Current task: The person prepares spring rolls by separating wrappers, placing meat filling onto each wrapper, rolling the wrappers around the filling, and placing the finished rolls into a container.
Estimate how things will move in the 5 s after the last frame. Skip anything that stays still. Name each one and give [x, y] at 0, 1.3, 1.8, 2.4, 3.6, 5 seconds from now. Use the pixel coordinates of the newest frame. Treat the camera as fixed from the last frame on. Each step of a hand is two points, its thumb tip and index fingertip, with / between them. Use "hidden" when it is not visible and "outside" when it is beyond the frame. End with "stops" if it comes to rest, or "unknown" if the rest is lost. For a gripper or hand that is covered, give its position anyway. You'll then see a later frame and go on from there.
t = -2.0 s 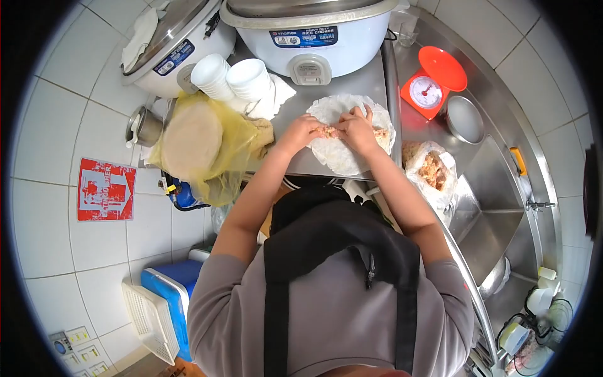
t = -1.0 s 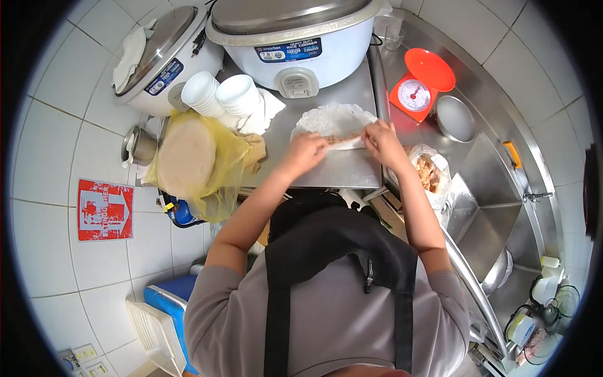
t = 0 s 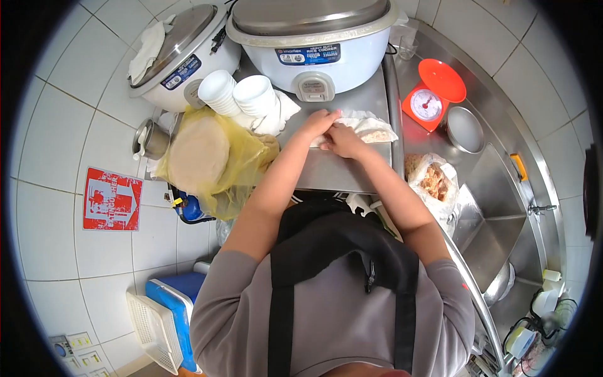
spring roll wrapper with meat filling: [354, 129] [366, 128] [369, 131] [372, 135] [354, 136] [353, 134]
left hand: [339, 110]/[333, 121] [366, 154]/[364, 142] [387, 153]/[387, 141] [358, 153]/[354, 141] [334, 157]/[332, 145] [344, 145]/[346, 134]
right hand: [322, 146]/[324, 137] [363, 147]/[363, 137] [377, 137]/[377, 130] [355, 154]/[359, 146] [351, 153]/[352, 145] [388, 136]/[383, 131]

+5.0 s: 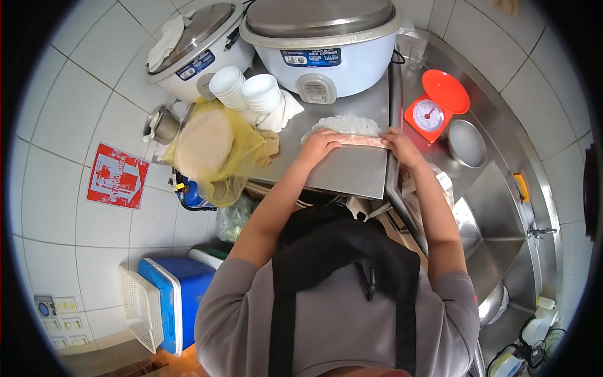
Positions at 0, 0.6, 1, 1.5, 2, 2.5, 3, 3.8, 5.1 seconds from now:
left hand: [340, 146]/[343, 136] [347, 148]/[350, 138] [348, 144]/[352, 134] [347, 137]/[348, 127] [315, 156]/[314, 144] [314, 156]/[313, 144] [314, 156]/[312, 145] [312, 157]/[311, 147] [338, 144]/[340, 137]
right hand: [385, 142]/[381, 137] [356, 147]/[352, 139] [356, 133]/[353, 131] [357, 138]/[353, 130] [391, 156]/[388, 145] [465, 151]/[470, 163] [474, 137]/[468, 142] [309, 149]/[327, 137] [356, 140]/[356, 139]

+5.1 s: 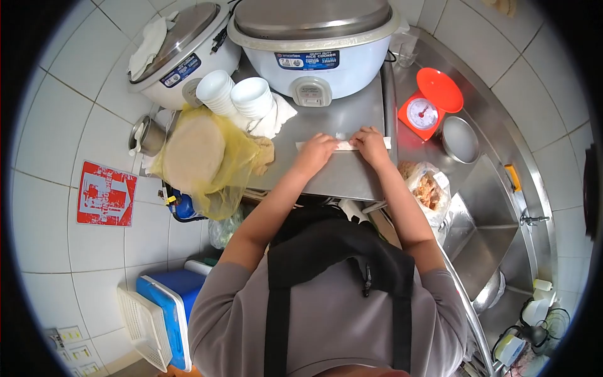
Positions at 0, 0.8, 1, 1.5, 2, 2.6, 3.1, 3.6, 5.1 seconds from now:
spring roll wrapper with meat filling: [345, 145] [349, 131] [359, 124] [367, 135] [371, 167] [353, 175] [352, 165] [352, 107] [363, 185]
left hand: [337, 149]/[339, 142] [344, 139]/[344, 127] [367, 130]/[364, 114] [384, 111]/[379, 111] [398, 169]/[385, 164] [388, 160]/[371, 161] [382, 122]/[364, 134] [276, 81]/[340, 78] [403, 172]/[387, 170]
right hand: [354, 143]/[353, 142] [374, 139]/[372, 127] [372, 126]/[371, 112] [374, 123]/[374, 108] [395, 149]/[375, 138] [376, 136]/[366, 134] [361, 114]/[343, 80] [400, 116]/[392, 100] [396, 156]/[377, 145]

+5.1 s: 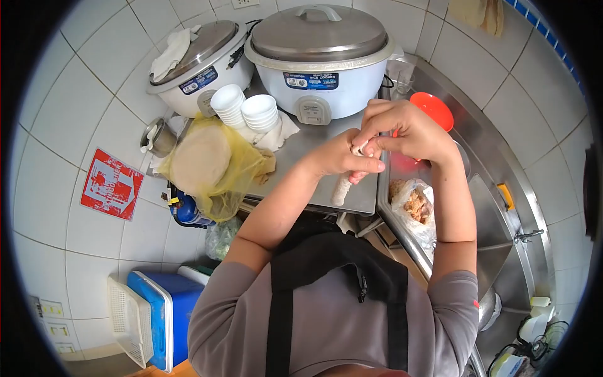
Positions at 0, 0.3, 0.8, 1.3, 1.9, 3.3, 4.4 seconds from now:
spring roll wrapper with meat filling: [347, 176] [341, 175] [331, 158] [325, 152] [336, 170] stops
left hand: [382, 167]/[368, 166] [375, 162]/[364, 160] [351, 132]/[349, 125] [338, 106]/[336, 107] [304, 143]/[309, 139] [315, 174]/[313, 167] [330, 197]/[328, 172]
right hand: [374, 151]/[357, 140] [371, 147]/[358, 147] [335, 125]/[334, 119] [318, 130]/[325, 115] [355, 178]/[353, 167] [335, 185]/[334, 169] [343, 190]/[353, 167]

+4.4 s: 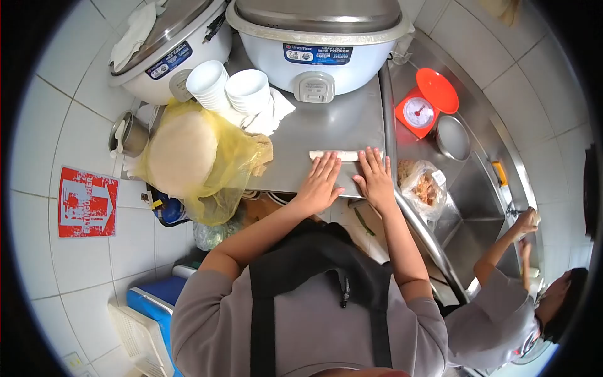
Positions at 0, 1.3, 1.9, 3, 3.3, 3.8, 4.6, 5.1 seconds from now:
spring roll wrapper with meat filling: [345, 156] [150, 344] [158, 350] hidden hidden hidden hidden hidden
round white spring roll wrapper: hidden hidden hidden [164, 168] [173, 159] [161, 155] [169, 161] [145, 170]
left hand: [342, 187]/[339, 160] [136, 359]/[143, 349] [157, 360]/[161, 359] [188, 169]/[185, 165] [200, 164]/[196, 161] [129, 149]/[138, 143] [131, 157]/[132, 155] [116, 135]/[115, 118]
right hand: [354, 177]/[364, 152] [157, 326]/[155, 321] [154, 336]/[152, 334] [217, 183]/[216, 178] [229, 186]/[228, 181] [214, 168]/[216, 163] [187, 144]/[185, 126] [147, 143]/[145, 122]

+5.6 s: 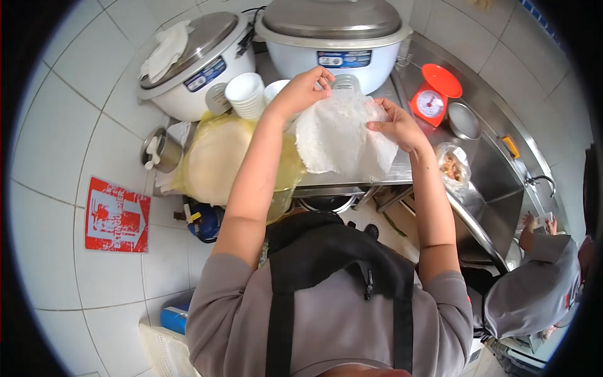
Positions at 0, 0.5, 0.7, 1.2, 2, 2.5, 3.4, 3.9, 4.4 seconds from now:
round white spring roll wrapper: [344, 135] [379, 151] [370, 145] stops
portion of shredded meat: hidden hidden hidden hidden [452, 166] [444, 81] [451, 82] stops
small pinch of shredded meat: hidden hidden hidden hidden hidden hidden hidden [446, 158] [465, 95]
left hand: [329, 94]/[331, 83] [366, 163]/[361, 144] [353, 161]/[347, 136] [373, 140]/[373, 127] [352, 153]/[348, 143] stops
right hand: [368, 127]/[365, 106] [404, 152]/[400, 137] [389, 149]/[383, 134] [448, 165]/[448, 159] [454, 164]/[452, 158] [442, 75]/[441, 73] [441, 167]/[439, 163] [439, 171]/[439, 168] [466, 97]/[465, 97]

